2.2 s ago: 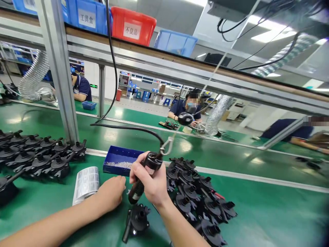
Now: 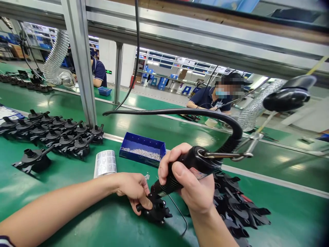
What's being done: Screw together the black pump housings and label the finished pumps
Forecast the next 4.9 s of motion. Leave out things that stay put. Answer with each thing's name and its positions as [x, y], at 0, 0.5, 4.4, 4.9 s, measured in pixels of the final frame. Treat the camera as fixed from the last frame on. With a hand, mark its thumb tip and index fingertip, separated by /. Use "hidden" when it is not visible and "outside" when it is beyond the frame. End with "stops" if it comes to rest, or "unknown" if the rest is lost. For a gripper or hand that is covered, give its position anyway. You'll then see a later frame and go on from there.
black corded electric screwdriver: [180, 174] [182, 177] [172, 167] [174, 169]
left hand: [154, 215]/[148, 206] [151, 215]/[146, 207] [154, 211]/[147, 202] [153, 208]/[147, 202]
right hand: [172, 162]/[171, 162] [173, 177]/[174, 172] [158, 153]/[164, 154] [159, 166]/[164, 159]

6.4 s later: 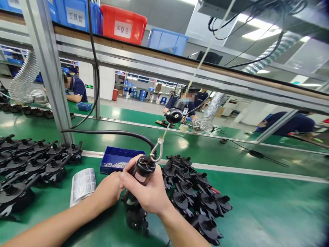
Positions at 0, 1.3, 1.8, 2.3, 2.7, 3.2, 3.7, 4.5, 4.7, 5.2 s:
black corded electric screwdriver: [138, 183] hidden [153, 176] [153, 174] [146, 171] [147, 173] [149, 175] [160, 177] stops
black pump housing: [136, 218] hidden hidden [130, 202] [130, 204] [132, 208] [131, 208] [160, 220] [159, 222] [163, 227]

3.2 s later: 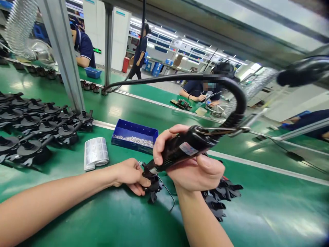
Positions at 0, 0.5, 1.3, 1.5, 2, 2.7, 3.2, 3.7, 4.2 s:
black corded electric screwdriver: [177, 151] [179, 154] [197, 159] [200, 160] [196, 161] [195, 160] [186, 157] [185, 156] [183, 160]
black pump housing: [152, 184] [150, 183] [188, 202] [184, 203] [194, 212] [189, 208] [184, 207] [187, 209] [207, 217]
left hand: [155, 190]/[146, 186] [152, 188]/[146, 185] [153, 192]/[148, 180] [152, 191]/[146, 179] [153, 193]/[146, 179] [151, 191]/[147, 182] [147, 188]/[145, 181] [152, 191]/[146, 181] [154, 199]/[149, 158]
right hand: [203, 157]/[171, 132] [198, 151]/[176, 133] [202, 144]/[179, 144] [209, 146]/[180, 143] [200, 145]/[179, 146] [196, 140]/[179, 146] [204, 148]/[174, 136] [168, 144]/[173, 143] [167, 147]/[165, 138]

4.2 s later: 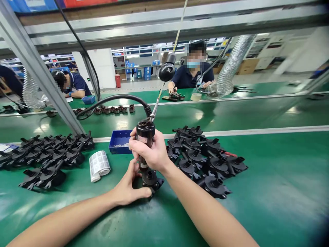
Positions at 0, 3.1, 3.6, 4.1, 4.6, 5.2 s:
black corded electric screwdriver: [145, 150] hidden hidden [144, 144] [150, 142] [144, 144]
black pump housing: [151, 183] hidden hidden hidden [141, 176] [143, 179]

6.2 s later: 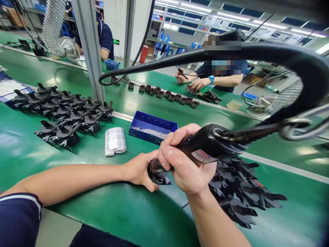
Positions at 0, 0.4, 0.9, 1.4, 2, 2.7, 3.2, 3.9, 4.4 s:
black corded electric screwdriver: [188, 152] [184, 151] [205, 151] [202, 152] [208, 150] [191, 147] [182, 140] [198, 130] [198, 130]
black pump housing: [157, 174] [156, 173] [154, 161] [155, 163] [158, 176] [158, 177] [150, 168] [152, 164] [157, 162]
left hand: [159, 190]/[167, 164] [154, 186]/[162, 158] [154, 179]/[159, 145] [155, 180]/[160, 146] [162, 202]/[165, 158] [157, 199]/[164, 164] [149, 182]/[155, 152] [165, 162]/[166, 135] [167, 162]/[167, 132]
right hand: [164, 145]/[177, 144] [176, 139]/[186, 137] [196, 144]/[205, 139] [179, 151]/[191, 145] [192, 139]/[205, 135] [173, 141]/[182, 138] [172, 122]/[176, 124] [239, 97]/[246, 86] [238, 146]/[241, 146]

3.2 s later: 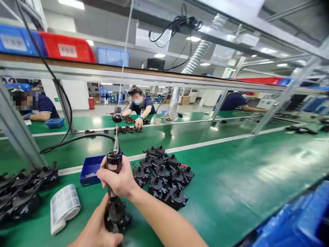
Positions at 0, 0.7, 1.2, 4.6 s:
black corded electric screwdriver: [114, 175] [131, 159] stops
black pump housing: [117, 216] [117, 210] [119, 204] [96, 192]
left hand: [119, 234]/[118, 193] [126, 199]/[121, 172] [127, 198]/[120, 169] [99, 213]/[99, 189]
right hand: [95, 169]/[104, 167] [135, 135]/[139, 126] [171, 153]/[173, 151] unknown

